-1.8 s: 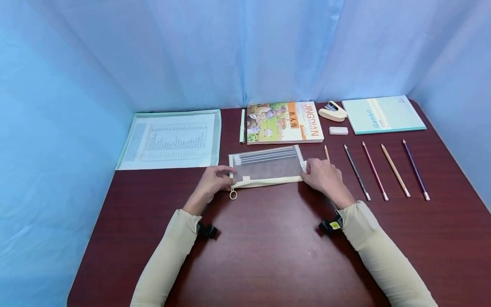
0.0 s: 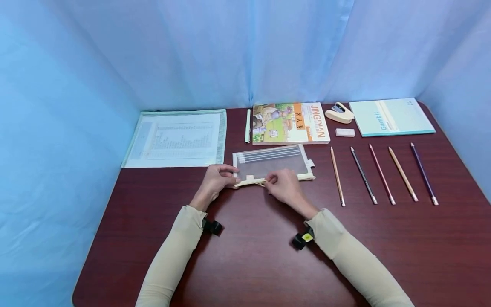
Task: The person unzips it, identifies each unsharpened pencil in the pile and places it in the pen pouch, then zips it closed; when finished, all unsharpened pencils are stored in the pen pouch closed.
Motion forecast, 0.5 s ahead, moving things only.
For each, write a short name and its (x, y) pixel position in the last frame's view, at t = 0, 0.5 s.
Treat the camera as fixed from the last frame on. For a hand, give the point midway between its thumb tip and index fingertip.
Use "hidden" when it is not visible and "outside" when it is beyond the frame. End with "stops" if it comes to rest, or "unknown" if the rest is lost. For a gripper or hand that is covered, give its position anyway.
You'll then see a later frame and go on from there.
right hand: (270, 182) (314, 177)

